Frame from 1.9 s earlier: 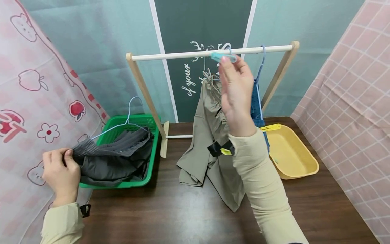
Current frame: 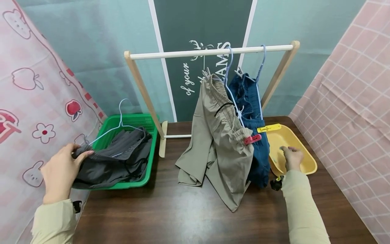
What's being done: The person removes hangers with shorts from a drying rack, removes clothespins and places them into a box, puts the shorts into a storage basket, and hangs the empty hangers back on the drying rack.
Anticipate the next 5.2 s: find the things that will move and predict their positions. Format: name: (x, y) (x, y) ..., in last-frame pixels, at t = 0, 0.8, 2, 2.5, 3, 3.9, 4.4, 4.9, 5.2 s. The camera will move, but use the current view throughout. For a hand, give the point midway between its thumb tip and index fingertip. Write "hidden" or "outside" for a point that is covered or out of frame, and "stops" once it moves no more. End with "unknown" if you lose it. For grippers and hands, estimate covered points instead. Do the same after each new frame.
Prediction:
dark gray shorts: (114, 161) (115, 161) (110, 162) (101, 159) (102, 157) (102, 157) (108, 156) (112, 156) (116, 157)
light blue wire hanger: (120, 129) (116, 129) (106, 130) (99, 128) (94, 125) (89, 127) (102, 128) (110, 132) (111, 133)
left hand: (85, 151) (83, 147) (79, 149) (61, 146) (56, 144) (51, 145) (66, 142) (74, 143) (76, 143)
right hand: (290, 148) (286, 162) (302, 145) (306, 120) (312, 92) (240, 95) (183, 129) (160, 132) (157, 133)

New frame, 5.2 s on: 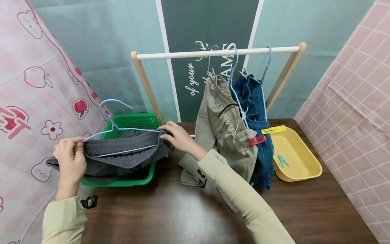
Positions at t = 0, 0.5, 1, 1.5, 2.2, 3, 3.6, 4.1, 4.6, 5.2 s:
dark gray shorts: (121, 155) (127, 154) (128, 154) (128, 149) (127, 151) (125, 154) (126, 155) (129, 155) (122, 154) (122, 154)
light blue wire hanger: (116, 131) (127, 128) (123, 131) (108, 132) (98, 130) (109, 126) (115, 127) (124, 124) (133, 119) (150, 115)
left hand: (83, 140) (99, 137) (100, 138) (87, 141) (80, 144) (91, 141) (95, 138) (102, 134) (112, 128) (133, 129)
right hand: (161, 133) (170, 135) (166, 132) (178, 118) (179, 124) (158, 144) (148, 160) (150, 160) (164, 142) (187, 110)

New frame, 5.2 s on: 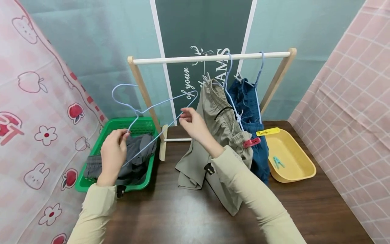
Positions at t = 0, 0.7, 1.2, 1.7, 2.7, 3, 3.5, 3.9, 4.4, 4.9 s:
light blue wire hanger: (147, 119) (163, 109) (172, 101) (167, 98) (156, 100) stops
left hand: (130, 133) (154, 126) (166, 117) (167, 114) (158, 109) (158, 110) (158, 112) (159, 110) (194, 109) (234, 120)
right hand: (183, 114) (234, 73) (299, 52) (300, 66) (282, 72) stops

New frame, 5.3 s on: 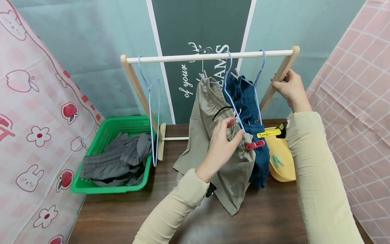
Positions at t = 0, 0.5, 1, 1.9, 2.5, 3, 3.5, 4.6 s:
khaki shorts: (221, 144) (221, 144) (218, 143) (216, 148) (216, 147) (208, 146) (200, 145) (189, 140)
light blue wire hanger: (227, 94) (227, 94) (226, 94) (222, 92) (216, 89) (204, 87) (190, 87) (179, 91)
red clothespin: (255, 145) (255, 145) (250, 146) (227, 148) (223, 150) (205, 151) (183, 151) (156, 153)
pale gray clothespin: (203, 76) (203, 76) (205, 75) (212, 77) (208, 75) (200, 71) (192, 66) hidden
left hand: (244, 124) (247, 124) (245, 126) (232, 116) (227, 118) (213, 115) (193, 114) (170, 116)

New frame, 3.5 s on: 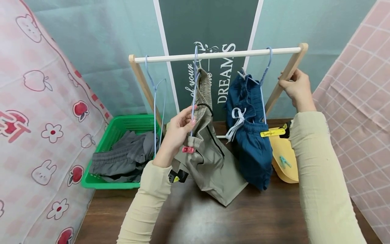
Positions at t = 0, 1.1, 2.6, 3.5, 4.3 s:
khaki shorts: (205, 144) (195, 138) (161, 145) (149, 148) (139, 158)
light blue wire hanger: (196, 86) (185, 90) (123, 110) (73, 123) (59, 135)
red clothespin: (189, 149) (162, 151) (92, 170) (62, 193) (50, 209)
pale gray clothespin: (199, 65) hidden (165, 76) (120, 75) (99, 91)
left hand: (199, 112) (176, 114) (106, 134) (64, 155) (51, 167)

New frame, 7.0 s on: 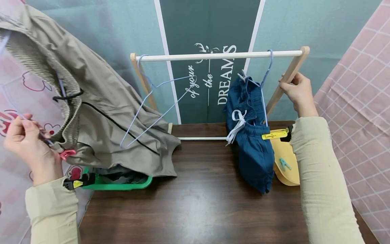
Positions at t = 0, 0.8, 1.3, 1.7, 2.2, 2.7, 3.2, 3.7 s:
khaki shorts: (101, 119) (103, 129) (109, 135) (119, 146) (121, 150) (119, 152) (114, 154) (118, 155)
light blue wire hanger: (7, 91) (43, 97) (59, 108) (85, 118) (90, 122) (82, 127) (76, 130) (99, 131)
red clothespin: (68, 155) (63, 167) (61, 175) (50, 174) (36, 174) (22, 178) (12, 177) (32, 167)
pale gray clothespin: hidden (62, 47) (82, 69) (118, 93) (129, 102) (127, 106) (129, 111) (146, 120)
left hand: (28, 115) (46, 127) (54, 135) (65, 138) (68, 139) (57, 140) (50, 141) (73, 140)

